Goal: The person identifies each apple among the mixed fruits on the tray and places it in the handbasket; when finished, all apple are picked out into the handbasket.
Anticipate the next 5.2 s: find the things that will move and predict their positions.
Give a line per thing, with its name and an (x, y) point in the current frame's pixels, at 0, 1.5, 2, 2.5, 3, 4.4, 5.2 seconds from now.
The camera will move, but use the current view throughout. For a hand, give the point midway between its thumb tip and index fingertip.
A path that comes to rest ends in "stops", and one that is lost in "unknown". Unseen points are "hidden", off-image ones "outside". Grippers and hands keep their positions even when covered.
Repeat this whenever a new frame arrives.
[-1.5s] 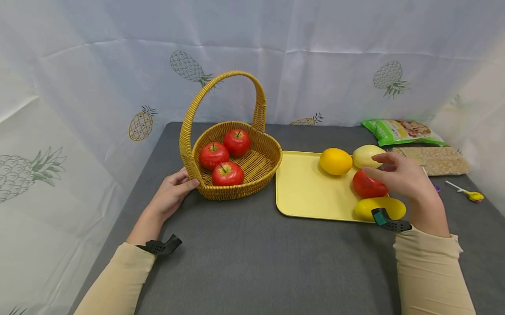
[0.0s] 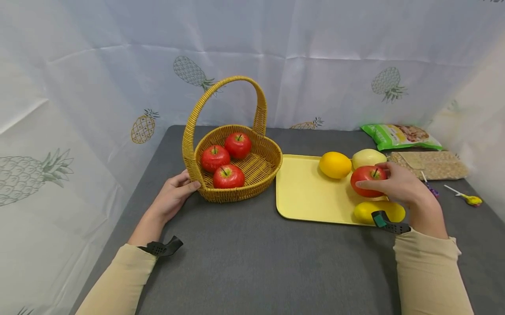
red apple: (368, 181) (313, 173) (302, 165) (288, 160) (276, 153) (254, 161) (253, 164)
right hand: (371, 176) (314, 168) (303, 160) (289, 154) (277, 146) (250, 154) (250, 161)

